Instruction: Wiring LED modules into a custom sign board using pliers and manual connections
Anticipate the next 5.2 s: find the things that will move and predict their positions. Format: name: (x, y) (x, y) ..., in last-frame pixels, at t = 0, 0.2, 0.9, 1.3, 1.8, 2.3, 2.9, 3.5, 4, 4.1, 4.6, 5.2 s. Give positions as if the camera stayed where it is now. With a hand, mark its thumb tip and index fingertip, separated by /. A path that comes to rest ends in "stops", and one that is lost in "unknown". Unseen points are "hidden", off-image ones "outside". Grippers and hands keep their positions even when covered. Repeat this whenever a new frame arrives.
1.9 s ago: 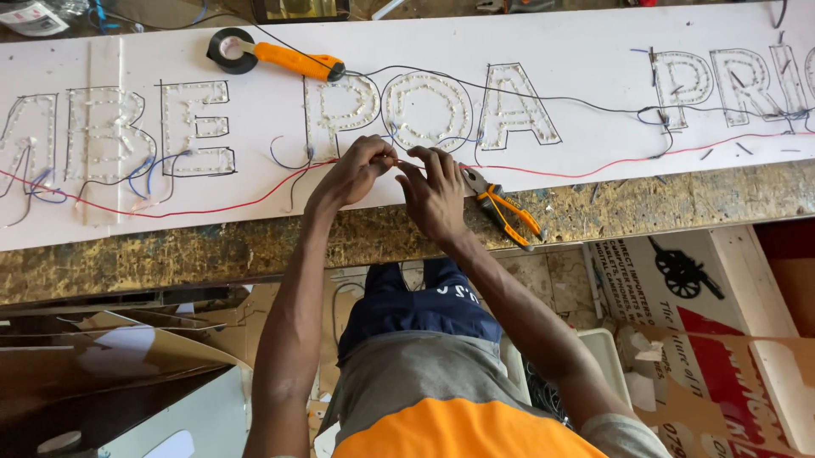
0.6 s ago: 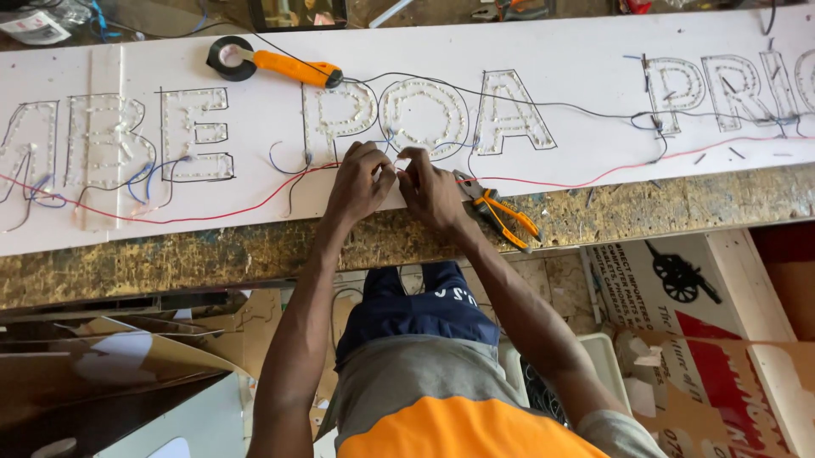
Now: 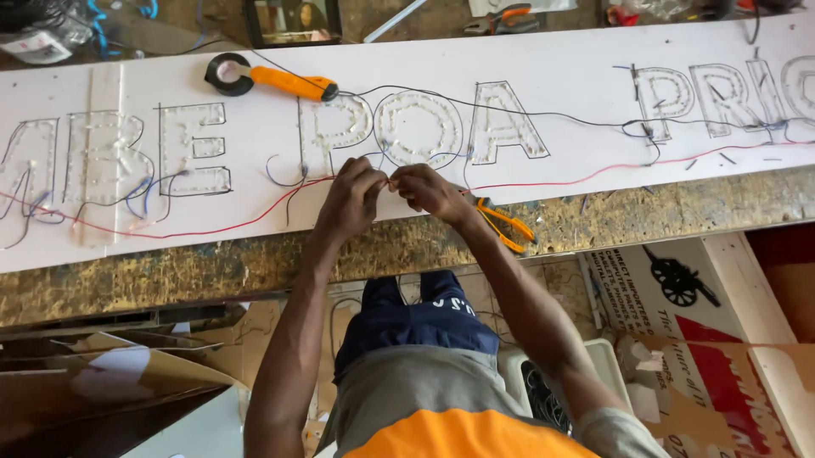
right hand: (399, 177)/(393, 193) (396, 195)/(390, 164) (390, 172)/(388, 169) (396, 181)/(389, 188) (385, 169)/(390, 174) (394, 177)/(389, 180) (387, 180)/(387, 169) (394, 164)/(389, 165) (390, 177)/(383, 185) (393, 183)/(388, 176) (391, 156)/(395, 158) (385, 175)/(387, 175)

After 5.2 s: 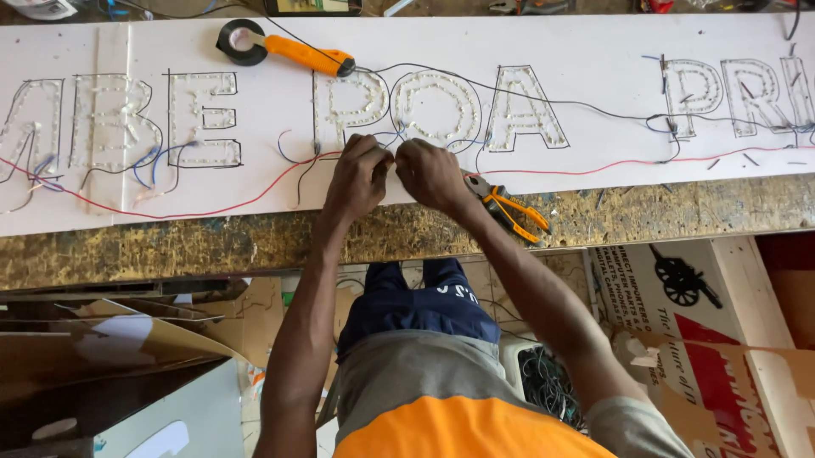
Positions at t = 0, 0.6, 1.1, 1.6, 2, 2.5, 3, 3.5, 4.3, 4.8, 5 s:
orange and black pliers: (504, 207) (504, 207) (504, 207) (504, 207) (504, 207) (504, 207) (511, 203) (517, 216) (460, 175) (459, 183) (443, 187)
long red wire: (393, 159) (394, 159) (392, 156) (394, 157) (391, 156) (403, 162) (413, 174) (407, 175) (409, 168) (384, 168) (369, 171)
left hand: (390, 161)/(391, 169) (389, 161)/(389, 166) (388, 157)/(389, 162) (388, 158)/(391, 165) (388, 158)/(388, 165) (390, 162)/(394, 165) (392, 171)/(393, 172) (393, 173)/(391, 175) (405, 167)/(397, 171) (327, 153)/(333, 148) (302, 178)/(322, 178)
right hand: (396, 161)/(398, 162) (400, 159)/(404, 167) (400, 156)/(397, 158) (397, 150)/(401, 166) (401, 156)/(395, 162) (415, 165)/(412, 156) (496, 227)/(501, 185) (499, 217)/(480, 186) (421, 185)/(418, 182) (424, 190)/(424, 167) (414, 192)/(411, 167)

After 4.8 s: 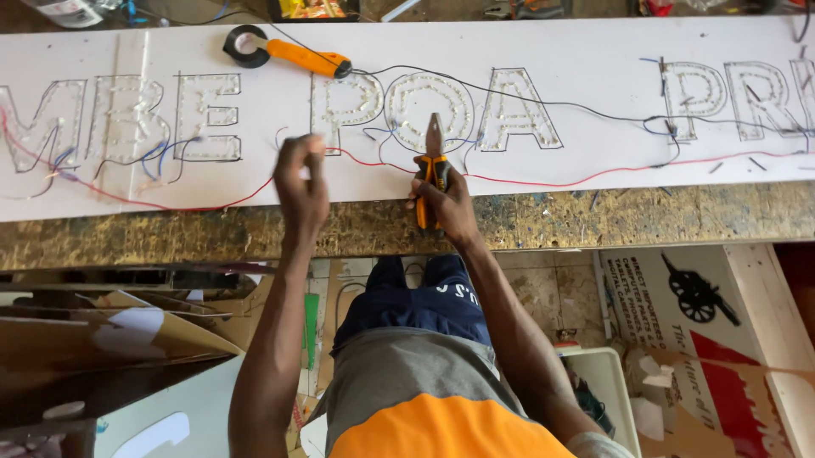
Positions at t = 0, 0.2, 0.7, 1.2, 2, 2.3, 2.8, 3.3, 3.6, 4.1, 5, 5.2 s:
orange and black pliers: (433, 170) (419, 171) (360, 131) (347, 134) (271, 196) (267, 197) (258, 207) (225, 181) (253, 184) (254, 138) (248, 152) (266, 167)
long red wire: (376, 163) (360, 165) (348, 155) (306, 163) (286, 158) (278, 167) (264, 171) (244, 168) (243, 159) (245, 129) (247, 137) (237, 104)
left hand: (316, 144)/(324, 140) (296, 170)/(316, 171) (301, 136)/(324, 149) (260, 154)/(277, 158) (261, 156)/(262, 155) (235, 168)/(241, 162) (232, 169)/(232, 166) (230, 165)/(230, 162) (169, 157)/(197, 140) (198, 108)/(213, 108) (253, 144)/(257, 144) (225, 114)/(232, 109)
right hand: (414, 185)/(415, 163) (403, 186)/(402, 162) (360, 160)/(364, 137) (361, 170)/(358, 143) (266, 217)/(282, 202) (252, 217)/(278, 198) (248, 223)/(269, 211) (221, 206)/(238, 180) (253, 209)/(255, 182) (251, 172)/(258, 142) (244, 192)/(251, 142) (263, 197)/(268, 148)

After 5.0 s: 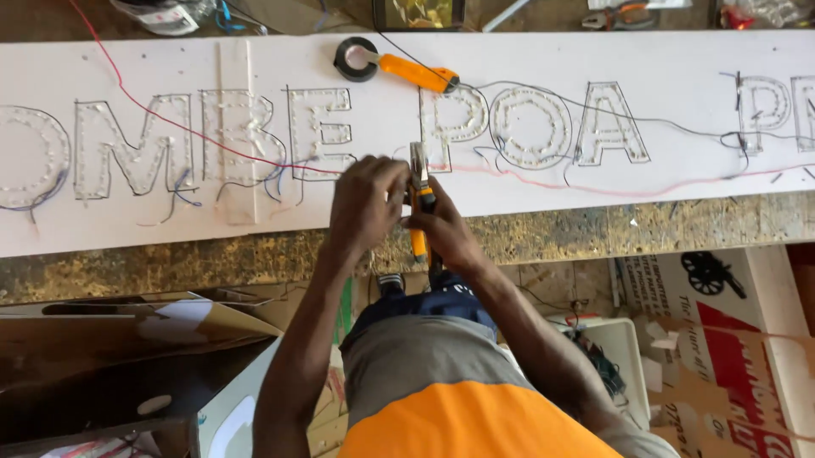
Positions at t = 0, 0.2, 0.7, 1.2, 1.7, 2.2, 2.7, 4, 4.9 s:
orange and black pliers: (422, 197) (446, 215) (514, 214) stops
long red wire: (397, 173) (400, 147) (403, 171) (392, 180) (395, 170) (398, 175) stops
left hand: (404, 181)/(406, 179) (389, 156)/(394, 151) (395, 175)/(396, 179) (394, 184)/(397, 181) (406, 175)/(391, 166) (403, 178)/(394, 174) (397, 179)/(397, 176) (391, 173)/(398, 175) (389, 181)/(400, 177)
right hand: (400, 227)/(400, 178) (430, 237)/(420, 185) (424, 231)/(418, 202) (393, 178)/(389, 181) (399, 154)/(394, 155) (398, 162)/(395, 162) (396, 168)/(396, 172) (399, 187)/(395, 171) (406, 182)/(398, 162)

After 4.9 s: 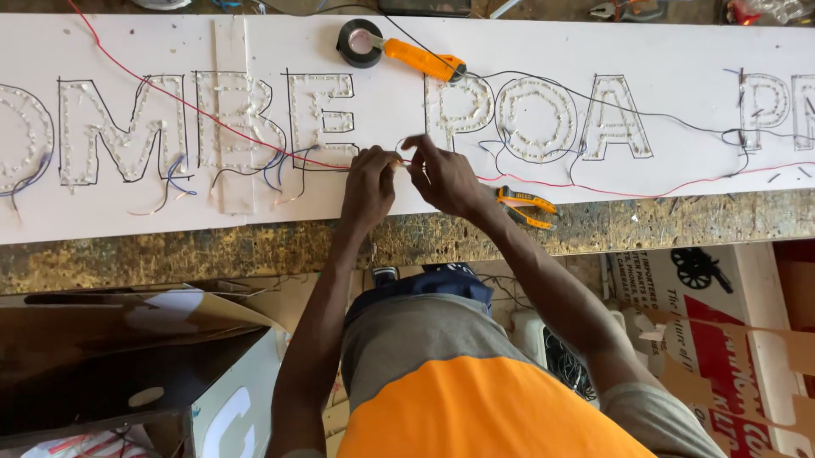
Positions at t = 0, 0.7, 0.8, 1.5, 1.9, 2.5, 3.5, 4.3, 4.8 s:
right hand: (411, 169)/(403, 148) (401, 162)/(404, 171) (401, 156)/(403, 158) (417, 171)/(403, 163) (409, 170)/(401, 172) (406, 168)/(410, 179) (407, 172)/(403, 177) (400, 164)/(405, 177) (411, 164)/(402, 169)

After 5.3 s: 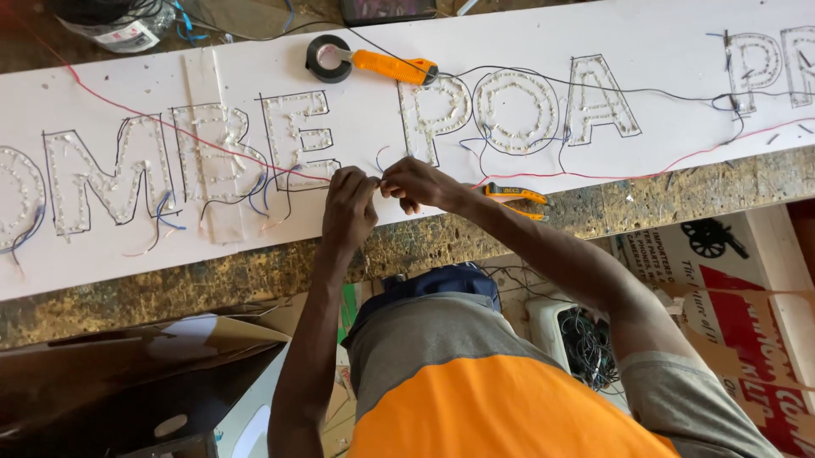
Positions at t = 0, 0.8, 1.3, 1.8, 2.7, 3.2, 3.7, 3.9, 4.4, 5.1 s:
orange and black pliers: (508, 198) (508, 198) (508, 198) (508, 198) (485, 196) (387, 178) (352, 199) (354, 201) (280, 277) (285, 257)
long red wire: (381, 183) (380, 184) (376, 183) (380, 175) (388, 189) (346, 204) (326, 211) (317, 212) (273, 221) (249, 223)
left hand: (371, 187)/(378, 186) (373, 186)/(378, 188) (372, 187)/(375, 186) (365, 183)/(377, 173) (380, 190)/(372, 194) (252, 201)/(236, 196) (244, 188)/(237, 196) (236, 201)/(233, 205) (232, 216)/(238, 216) (213, 219)/(233, 210)
right hand: (382, 184)/(387, 198) (376, 177)/(389, 191) (386, 182)/(386, 191) (389, 175)/(391, 186) (472, 221)/(469, 182) (375, 195)/(365, 165) (364, 236)/(343, 197) (355, 222)/(342, 191) (279, 294)/(283, 272) (273, 267)/(276, 236)

